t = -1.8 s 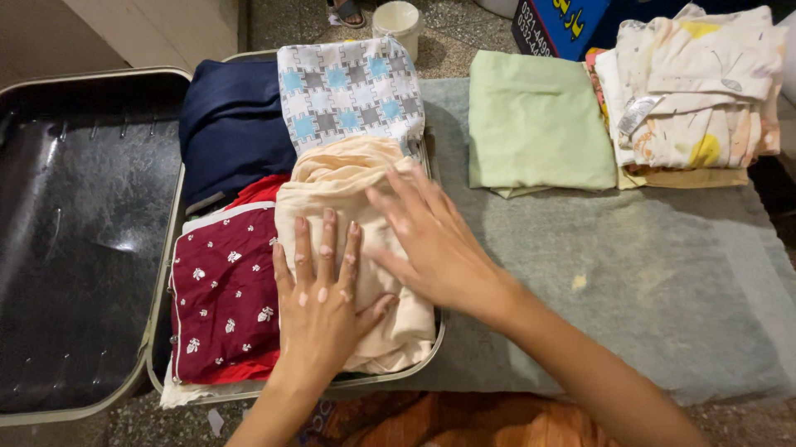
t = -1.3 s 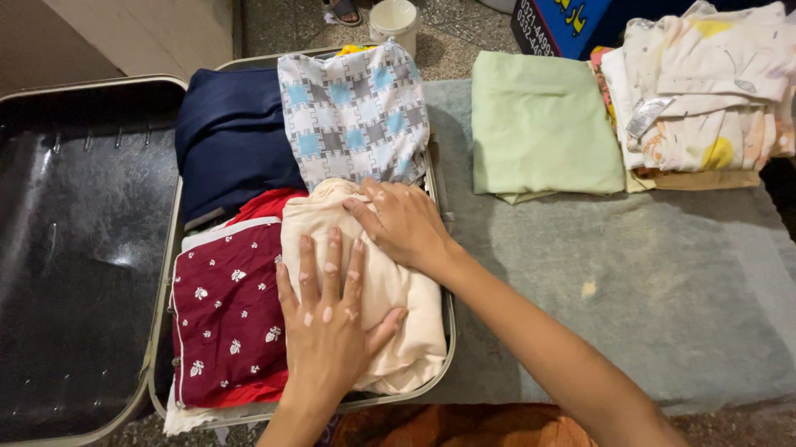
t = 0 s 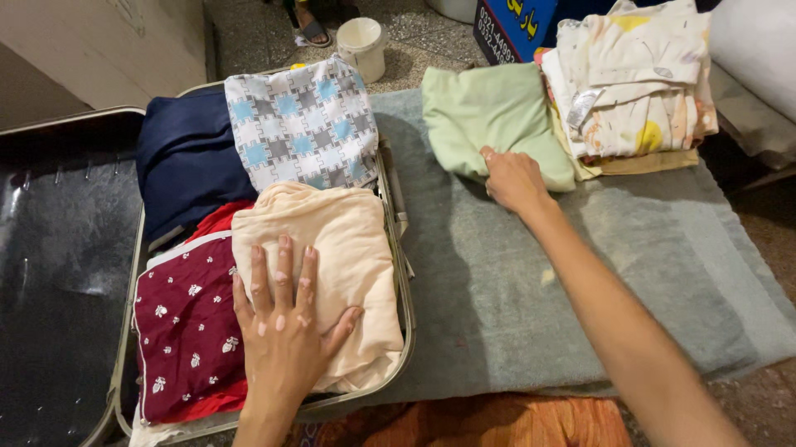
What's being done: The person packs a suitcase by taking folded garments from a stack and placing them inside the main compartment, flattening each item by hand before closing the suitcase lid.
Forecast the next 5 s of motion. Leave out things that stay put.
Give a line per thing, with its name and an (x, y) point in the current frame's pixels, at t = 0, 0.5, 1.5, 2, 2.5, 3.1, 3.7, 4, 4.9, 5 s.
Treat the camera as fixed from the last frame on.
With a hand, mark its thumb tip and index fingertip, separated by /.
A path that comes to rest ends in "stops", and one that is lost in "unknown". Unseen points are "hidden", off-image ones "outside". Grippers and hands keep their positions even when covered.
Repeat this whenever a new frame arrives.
light green shirt: (493, 124) (486, 235) (506, 302) (535, 247) (309, 232) (102, 200) (187, 175) (193, 167) (210, 171) (208, 169)
left hand: (356, 306)/(309, 248) (489, 387)/(456, 307) (478, 327)/(474, 308) (460, 252)/(484, 246) (212, 252)/(225, 223) (19, 201)/(38, 182) (151, 158)/(106, 147) (169, 118)/(126, 85) (179, 148)/(149, 143) (171, 151)/(148, 150)
right hand: (497, 175)/(488, 159) (509, 310)/(479, 286) (505, 254)/(511, 219) (588, 222)/(556, 208) (392, 189)/(378, 172) (203, 159)/(211, 119) (172, 159)/(192, 93) (189, 162)/(211, 106) (201, 174)/(214, 120) (201, 175)/(213, 120)

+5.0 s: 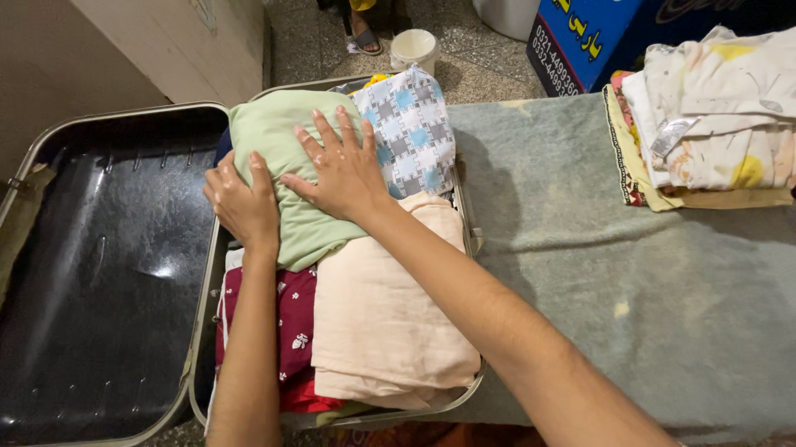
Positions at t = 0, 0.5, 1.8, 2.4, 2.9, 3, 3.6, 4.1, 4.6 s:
left hand: (258, 155)/(234, 151) (248, 141)/(240, 154) (282, 182)/(235, 155) (398, 199)/(365, 150) (550, 229)/(544, 173) (551, 223)/(546, 170) (526, 214)/(514, 170) (526, 218)/(513, 175) (524, 220)/(514, 177)
right hand: (285, 180)/(301, 128) (284, 196)/(301, 129) (309, 211)/(315, 148) (439, 177)/(451, 126) (632, 161)/(701, 97) (638, 168)/(706, 101) (699, 136)/(710, 102) (708, 134)/(780, 96) (735, 143)/outside

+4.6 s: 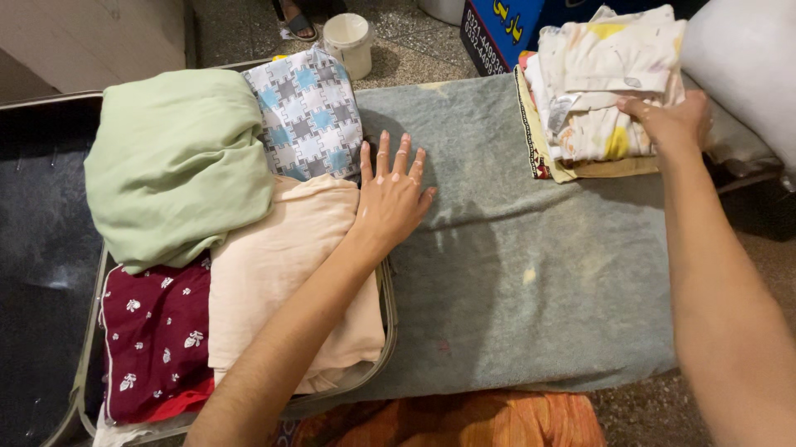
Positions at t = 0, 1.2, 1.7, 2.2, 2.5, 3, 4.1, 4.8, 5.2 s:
football-print white garment: hidden (457, 164) (485, 163) (240, 204) (146, 278) (131, 309) (184, 317) (173, 308) (169, 316)
cream garment with yellow and peach print: (612, 84) (481, 229) (438, 205) stops
left hand: (431, 191)/(420, 150) (427, 211)/(431, 146) (422, 145)/(427, 114) (110, 225)/(129, 192) (59, 338)/(70, 310) (85, 383)/(92, 358) (152, 308)/(114, 281) (138, 289)/(114, 255) (162, 247)/(142, 219)
right hand: (617, 109)/(680, 101) (478, 176)/(470, 166) (529, 81)/(519, 93) (317, 85)/(291, 96) (154, 193)/(132, 162) (94, 229)/(37, 192) (132, 305)/(117, 241) (146, 256)/(149, 221) (168, 286)/(160, 224)

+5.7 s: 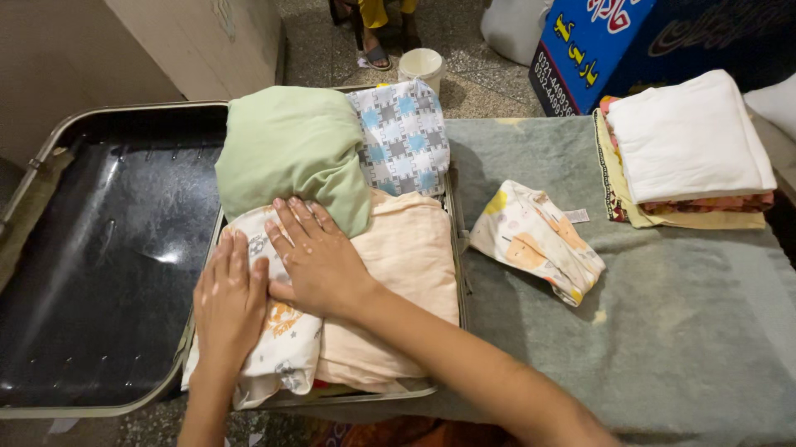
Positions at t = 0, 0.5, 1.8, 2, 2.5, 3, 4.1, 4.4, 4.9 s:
cream garment with yellow and peach print: (537, 240) (537, 240) (537, 240) (542, 240) (542, 175) (388, 127) (387, 136) (389, 136) (393, 139)
left hand: (260, 263)/(236, 237) (288, 346)/(212, 297) (316, 280)/(281, 237) (338, 252)/(297, 208) (308, 231)/(280, 193) (302, 127)/(265, 90) (340, 151)/(313, 116) (337, 148)/(309, 118) (324, 147)/(309, 121)
right hand: (270, 288)/(270, 222) (301, 364)/(271, 252) (492, 267)/(511, 220) (527, 279)/(528, 229) (549, 175)/(548, 159) (411, 117)/(421, 85) (349, 149)/(359, 107) (371, 164)/(375, 126) (608, 176)/(648, 131)

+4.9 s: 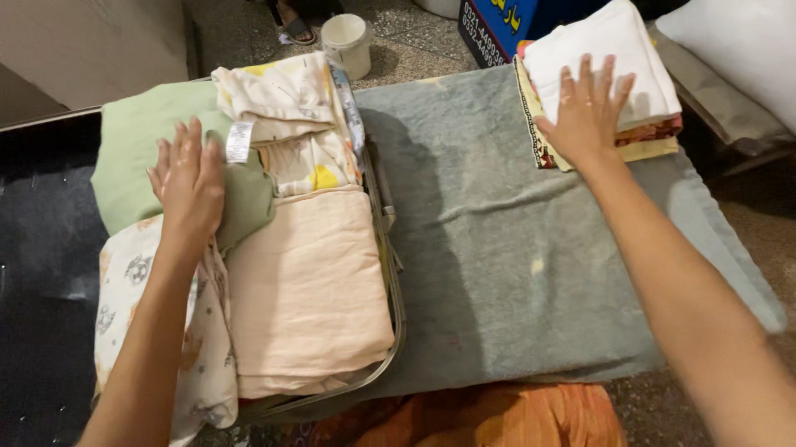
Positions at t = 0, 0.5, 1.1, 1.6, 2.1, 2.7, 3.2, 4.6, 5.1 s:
small folded white garment: (599, 68) (599, 68) (596, 73) (555, 59) (276, 138) (288, 300) (296, 296) stops
left hand: (217, 146)/(196, 118) (324, 153)/(298, 109) (325, 155)/(299, 111) (325, 154)/(300, 111) (192, 128)/(211, 101) (236, 254)/(192, 206) (308, 268)/(279, 220) (385, 252)/(365, 203) (398, 192)/(376, 154)
right hand: (533, 120)/(564, 66) (558, 115)/(584, 77) (605, 92)/(654, 64) (570, 36)/(571, 23) (297, 95)/(287, 76) (358, 251)/(369, 235) (284, 299)/(281, 226) (481, 170)/(476, 132) (626, 84)/(667, 57)

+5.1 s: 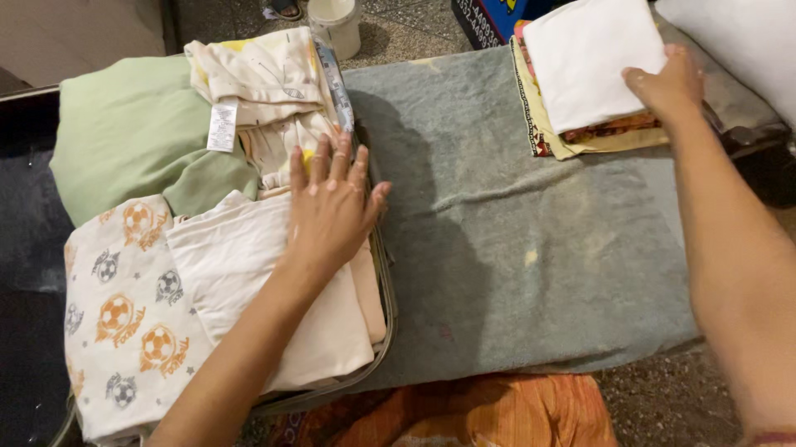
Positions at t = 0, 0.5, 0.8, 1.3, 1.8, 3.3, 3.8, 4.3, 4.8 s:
folded white garment with yellow straps: (595, 62) (594, 60) (575, 60) (408, 71) (211, 84) (229, 125) (251, 109) (255, 113) (266, 128)
left hand: (384, 184)/(362, 143) (391, 189)/(366, 146) (392, 190)/(366, 144) (265, 103)/(284, 94) outside/(135, 21) (169, 124)/(201, 119) (205, 97)/(129, 38) (231, 57)/(203, 24) (236, 90)/(206, 61)
right hand: (623, 76)/(667, 48) (620, 66)/(638, 63) (603, 41)/(613, 31) unknown

